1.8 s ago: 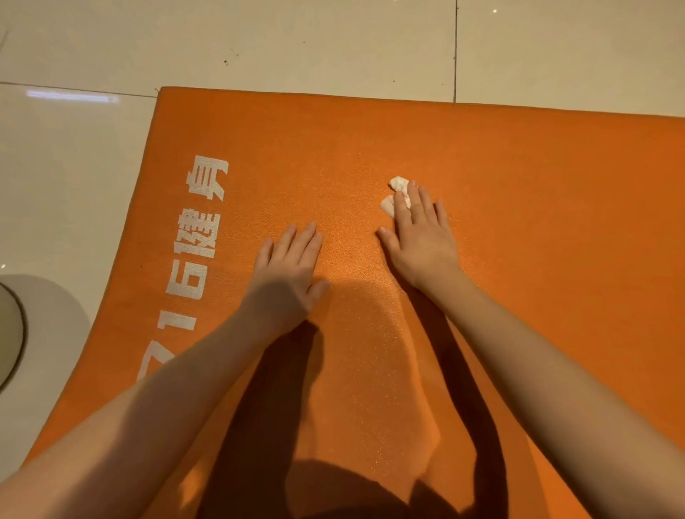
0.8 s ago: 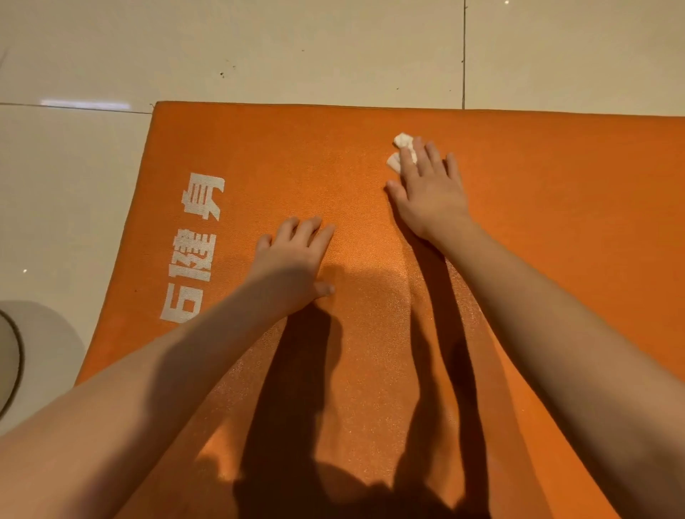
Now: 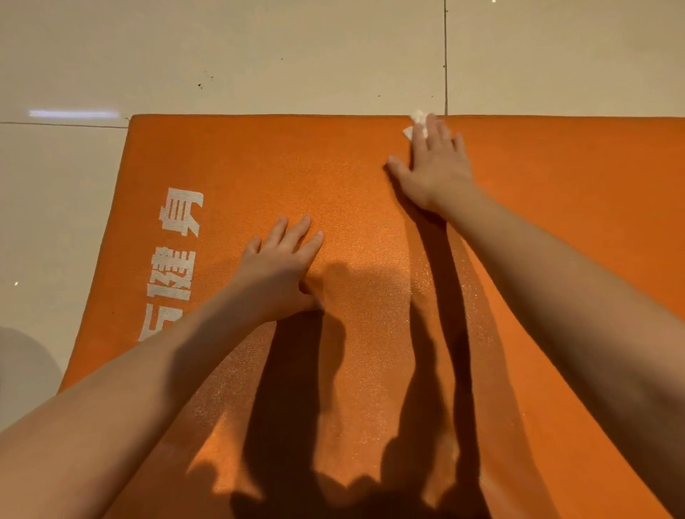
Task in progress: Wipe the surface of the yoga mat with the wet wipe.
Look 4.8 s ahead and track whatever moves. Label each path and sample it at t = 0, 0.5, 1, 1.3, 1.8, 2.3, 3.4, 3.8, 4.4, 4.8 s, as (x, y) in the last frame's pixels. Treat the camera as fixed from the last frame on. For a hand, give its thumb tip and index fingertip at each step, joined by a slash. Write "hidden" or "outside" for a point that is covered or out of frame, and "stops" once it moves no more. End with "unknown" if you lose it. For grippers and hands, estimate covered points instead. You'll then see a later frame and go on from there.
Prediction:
white wet wipe: (420, 126) (427, 149) (398, 210) (419, 218) (393, 282) (420, 289) (384, 401) (388, 447) (397, 478) outside
left hand: (327, 301)/(321, 222) (333, 302)/(320, 223) (329, 301)/(322, 231) (348, 320)/(341, 254) (347, 324)/(339, 253) (347, 339)/(334, 265) (335, 403)/(321, 340) (337, 425)/(319, 362) (329, 453)/(316, 387) (325, 459)/(313, 394)
right hand: (391, 158)/(418, 120) (414, 176)/(432, 139) (383, 246)/(400, 202) (395, 254)/(416, 212) (383, 326)/(391, 277) (410, 328)/(420, 285) (380, 463)/(376, 376) outside/(380, 416) outside/(377, 450) outside/(382, 492)

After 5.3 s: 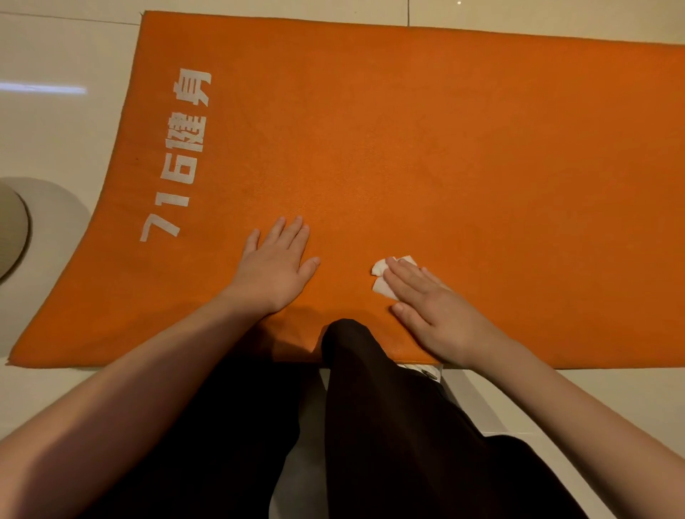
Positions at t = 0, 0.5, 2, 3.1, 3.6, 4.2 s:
white wet wipe: (392, 276) (378, 300) (418, 277) (402, 212) (401, 203) (414, 171)
left hand: (316, 253)/(306, 219) (316, 252)/(305, 219) (331, 246)/(314, 215) (348, 227)/(334, 193) (358, 213)/(336, 186) (349, 209)/(335, 175)
right hand: (395, 306)/(382, 263) (388, 332)/(366, 292) (406, 316)/(404, 267) (386, 237)/(392, 205) (386, 229)/(392, 195) (389, 198)/(405, 166)

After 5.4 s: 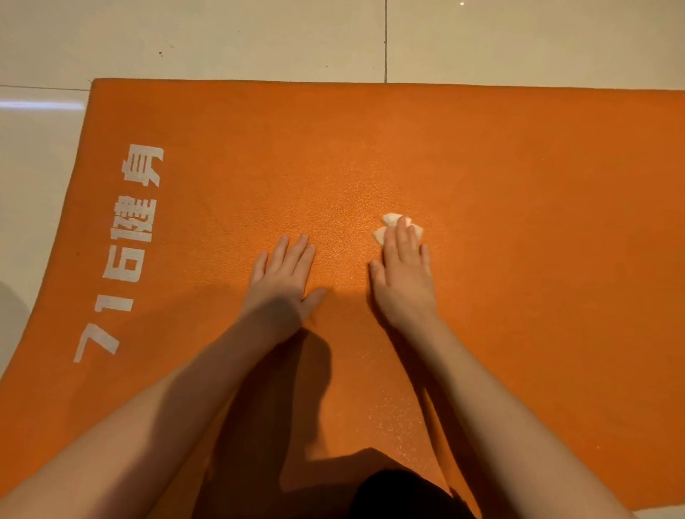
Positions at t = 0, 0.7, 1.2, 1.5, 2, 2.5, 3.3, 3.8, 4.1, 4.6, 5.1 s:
white wet wipe: (397, 230) (407, 190) (410, 172) (400, 162) (405, 139) (385, 123) (419, 101) (446, 108) (438, 132) (424, 160) (416, 195)
left hand: (324, 281)/(309, 233) (332, 256)/(315, 206) (333, 262)/(319, 210) (342, 244)/(337, 172) (339, 235)/(339, 156) (340, 234)/(341, 157) (358, 228)/(342, 158) (356, 229)/(340, 155) (356, 228)/(341, 155) (355, 226)/(341, 159) (359, 232)/(351, 182)
right hand: (373, 257)/(389, 222) (391, 215)/(409, 183) (383, 195)/(406, 167) (393, 184)/(403, 156) (383, 161)/(401, 131) (370, 151)/(382, 117) (400, 131)/(417, 97) (417, 133)/(441, 105) (415, 160)/(435, 131) (397, 192)/(416, 161) (397, 235)/(409, 196)

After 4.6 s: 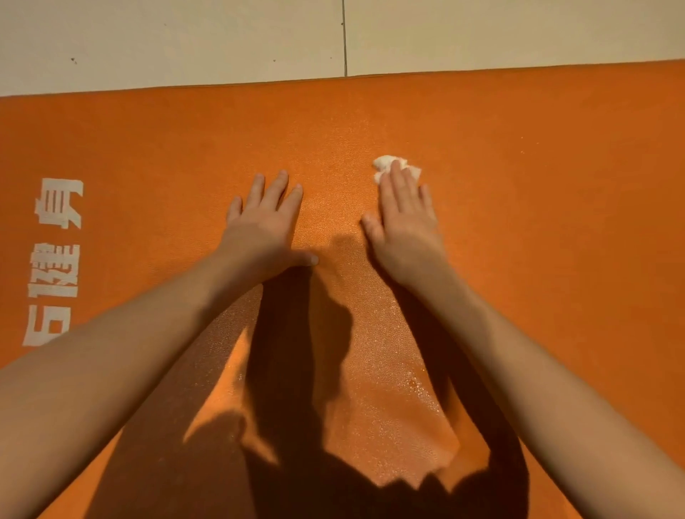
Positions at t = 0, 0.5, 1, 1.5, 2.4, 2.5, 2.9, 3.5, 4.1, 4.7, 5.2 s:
white wet wipe: (394, 171) (385, 218) (419, 235) (430, 254) (395, 332) (386, 364) (367, 397) (400, 388) outside outside outside
left hand: (318, 256)/(296, 176) (322, 264)/(310, 203) (325, 296)/(307, 231) (323, 323)/(307, 258) (312, 364)/(306, 300) (312, 366)/(305, 304) (312, 377)/(306, 321) (320, 430)/(310, 366) (314, 454)/(307, 389) stops
right hand: (364, 213)/(385, 171) (365, 269)/(378, 215) (400, 275)/(417, 229) (406, 293)/(425, 247) (378, 393)/(384, 318) (389, 427)/(376, 345) (359, 454)/(355, 376) (395, 427)/(394, 370) outside outside/(391, 497) outside

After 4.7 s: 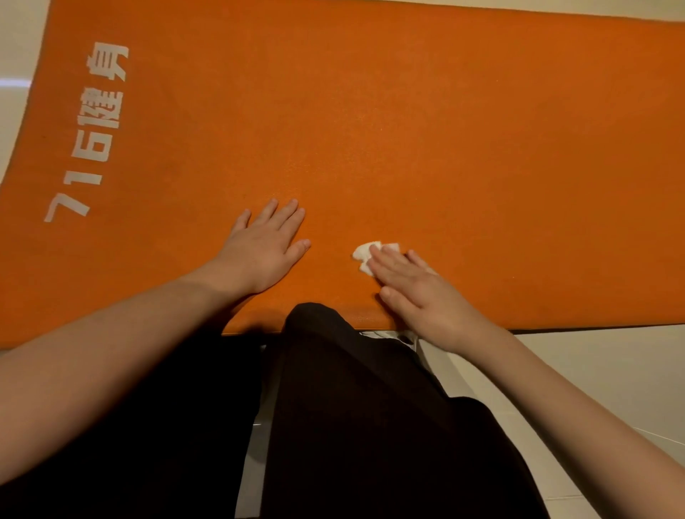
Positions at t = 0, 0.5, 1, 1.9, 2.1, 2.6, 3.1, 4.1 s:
white wet wipe: (375, 258) (372, 290) (423, 264) (398, 243) (398, 242) (408, 205) (378, 213) (404, 168)
left hand: (307, 237)/(301, 202) (308, 237)/(303, 204) (339, 237)/(324, 202) (335, 237)/(322, 204) (338, 228)/(324, 201) (339, 220)/(323, 187) (339, 201)/(320, 170) (337, 202)/(320, 169)
right hand: (383, 287)/(363, 255) (394, 313)/(362, 287) (422, 291)/(416, 256) (390, 276)/(389, 237) (399, 269)/(393, 235) (393, 224)/(401, 197) (369, 241)/(369, 207) (382, 190)/(396, 162)

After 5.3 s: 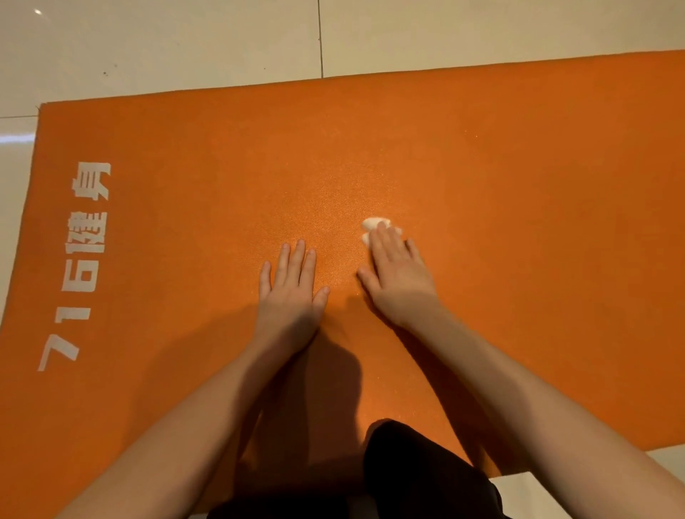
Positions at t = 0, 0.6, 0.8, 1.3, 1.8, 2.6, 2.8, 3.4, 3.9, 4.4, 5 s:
white wet wipe: (379, 232) (371, 225) (383, 217) (357, 218) (375, 181) (356, 167) (374, 135) (347, 135) (369, 87) (380, 83) (407, 86)
left hand: (326, 283)/(309, 249) (328, 283)/(310, 254) (336, 249)/(320, 210) (333, 250)/(319, 208) (331, 246)/(319, 217) (330, 213)/(310, 177) (330, 213)/(309, 155) (334, 215)/(313, 146) (335, 207)/(325, 144) (352, 211)/(331, 143) (351, 208)/(330, 145)
right hand: (360, 263)/(374, 226) (372, 258)/(370, 222) (366, 249)/(376, 214) (360, 251)/(353, 217) (378, 210)/(375, 183) (363, 195)/(356, 168) (360, 166)/(368, 136) (349, 162)/(346, 130) (364, 112)/(371, 82) (358, 114)/(375, 80) (388, 116)/(408, 85)

